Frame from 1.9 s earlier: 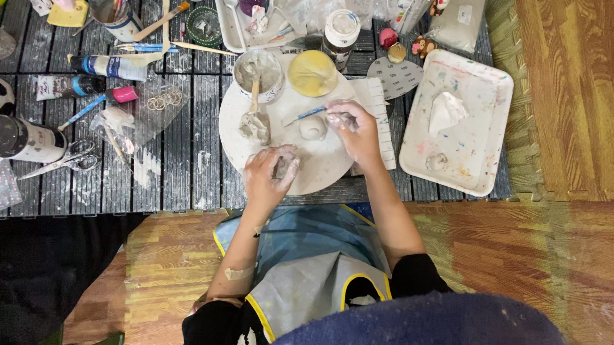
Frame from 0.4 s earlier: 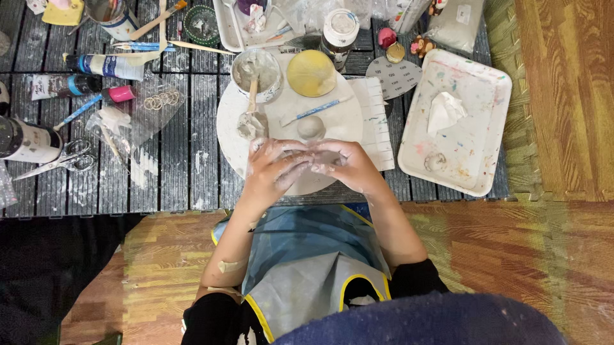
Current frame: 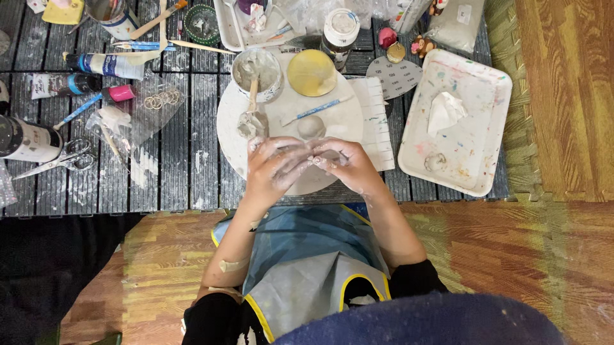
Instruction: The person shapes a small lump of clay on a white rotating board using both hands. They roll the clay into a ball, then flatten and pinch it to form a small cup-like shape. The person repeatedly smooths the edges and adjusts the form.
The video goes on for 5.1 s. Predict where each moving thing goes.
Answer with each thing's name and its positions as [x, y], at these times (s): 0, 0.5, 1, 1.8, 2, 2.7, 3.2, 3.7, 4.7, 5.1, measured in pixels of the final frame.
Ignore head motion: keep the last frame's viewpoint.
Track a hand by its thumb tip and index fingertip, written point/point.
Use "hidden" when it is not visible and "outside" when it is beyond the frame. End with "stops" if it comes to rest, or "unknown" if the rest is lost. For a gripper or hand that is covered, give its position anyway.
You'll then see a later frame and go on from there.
right hand: [316, 162]/[311, 152] [317, 165]/[313, 150] [317, 164]/[321, 153] [317, 163]/[322, 148] [317, 162]/[319, 151] [316, 161]/[320, 155] [318, 160]/[321, 153] stops

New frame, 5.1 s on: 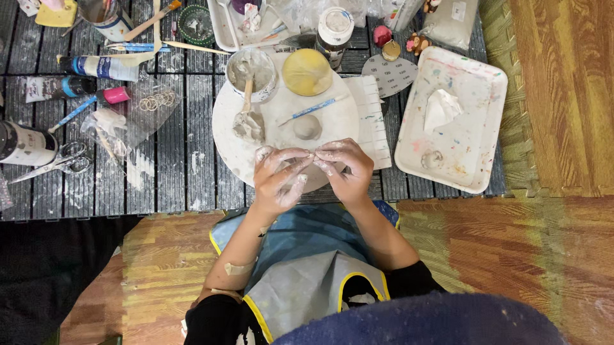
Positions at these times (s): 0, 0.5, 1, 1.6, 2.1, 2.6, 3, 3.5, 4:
tiny piece of grey clay: [314, 156] [312, 155] [310, 156] [334, 135] [317, 124] [314, 125] [314, 125] [313, 124] [320, 121]
left hand: [304, 177]/[309, 157] [307, 167]/[308, 154] [308, 162]/[308, 154] [304, 173]/[302, 161] [275, 168]/[275, 159] stops
right hand: [317, 159]/[321, 153] [315, 158]/[321, 151] [312, 163]/[320, 153] [335, 132]/[337, 126] [321, 127]/[322, 120] [322, 128]/[319, 122] [321, 128]/[318, 122] [321, 126]/[317, 121] [326, 125]/[325, 114]

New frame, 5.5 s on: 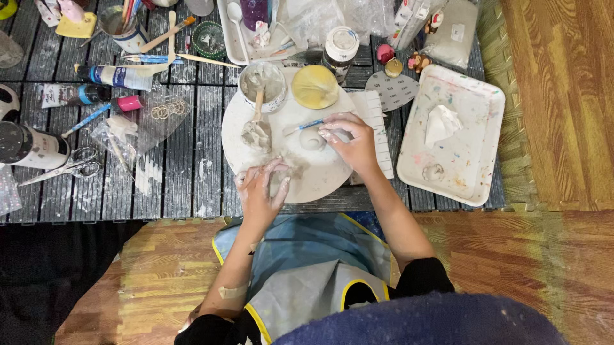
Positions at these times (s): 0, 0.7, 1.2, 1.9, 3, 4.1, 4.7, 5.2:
tiny piece of grey clay: [319, 130] [314, 142] [319, 139] [317, 139] [320, 133] [321, 131] [321, 132] hidden
left hand: [288, 180]/[281, 161] [266, 172]/[264, 152] [271, 173]/[270, 152] [276, 177]/[272, 158] [288, 183]/[283, 162] [286, 181]/[282, 162] [285, 180]/[282, 161] [279, 176]/[277, 161]
right hand: [324, 135]/[324, 125] [323, 148]/[320, 141] [327, 143]/[323, 131] [324, 145]/[320, 138] [322, 138]/[324, 128] [327, 137]/[325, 127] [326, 141]/[326, 132] [332, 137]/[334, 123]

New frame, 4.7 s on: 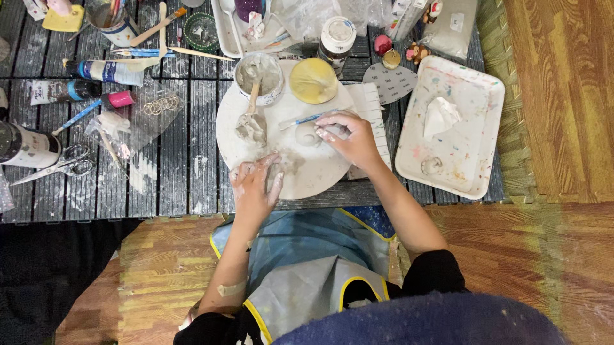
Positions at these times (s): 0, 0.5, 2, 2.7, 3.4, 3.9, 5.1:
round white rotating board: [288, 130] [287, 130] [284, 131] [286, 128] [287, 128] [287, 130] [279, 140]
left hand: [282, 175]/[278, 156] [275, 171]/[273, 156] [283, 178]/[270, 155] [265, 176]/[254, 162] [256, 171]/[249, 156] [256, 170]/[248, 156] [251, 163]/[231, 143]
right hand: [322, 136]/[322, 126] [328, 131]/[330, 117] [352, 124]/[347, 114] [329, 125]/[326, 109] [317, 122]/[316, 114] [316, 122]/[316, 114] [322, 126]/[326, 115]

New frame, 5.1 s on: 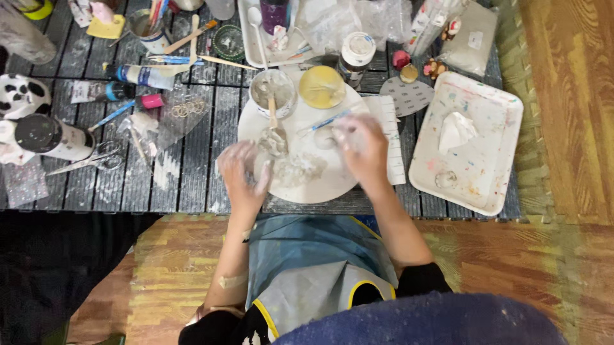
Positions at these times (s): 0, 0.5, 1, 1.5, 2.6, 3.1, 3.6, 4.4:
rough lump of grey clay: [273, 143] [270, 153] [268, 154] hidden [279, 152] [277, 153] [275, 154] [271, 151]
left hand: [269, 165]/[251, 145] [278, 163]/[261, 139] [270, 167]/[257, 147] [227, 159]/[224, 149] [288, 156]/[271, 139] [297, 148]/[292, 130] [294, 160]/[279, 143] [278, 168]/[270, 144]
right hand: [338, 133]/[342, 123] [288, 150]/[282, 139] [285, 151]/[278, 134] [251, 154]/[258, 128] [295, 153]/[298, 136] [305, 154]/[307, 139] [309, 156]/[308, 142] [291, 153]/[290, 140]

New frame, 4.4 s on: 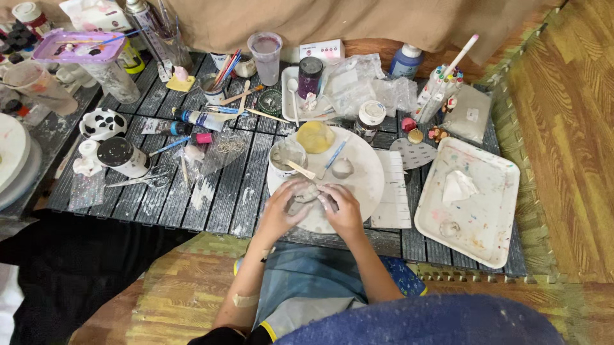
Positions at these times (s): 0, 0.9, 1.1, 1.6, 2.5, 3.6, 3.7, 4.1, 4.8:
round white rotating board: [325, 178] [325, 178] [325, 178] [325, 178] [325, 178] [333, 182] [335, 186] [340, 181] [342, 185]
rough lump of grey clay: [305, 193] [307, 194] [308, 196] [309, 190] [309, 190] [338, 153] stops
left hand: [309, 208]/[305, 185] [305, 207]/[307, 185] [306, 208]/[308, 185] [305, 203]/[305, 181] [306, 203]/[306, 178] [345, 226]/[347, 215] [336, 224]/[340, 215] [320, 217]/[321, 208] [351, 231]/[352, 220]
right hand: [320, 199]/[321, 187] [322, 202]/[321, 193] [327, 199]/[329, 190] [319, 209]/[320, 204] [329, 208]/[327, 200] [385, 211]/[391, 203] [395, 211]/[399, 209] [373, 213]/[375, 208] [363, 227]/[359, 224]

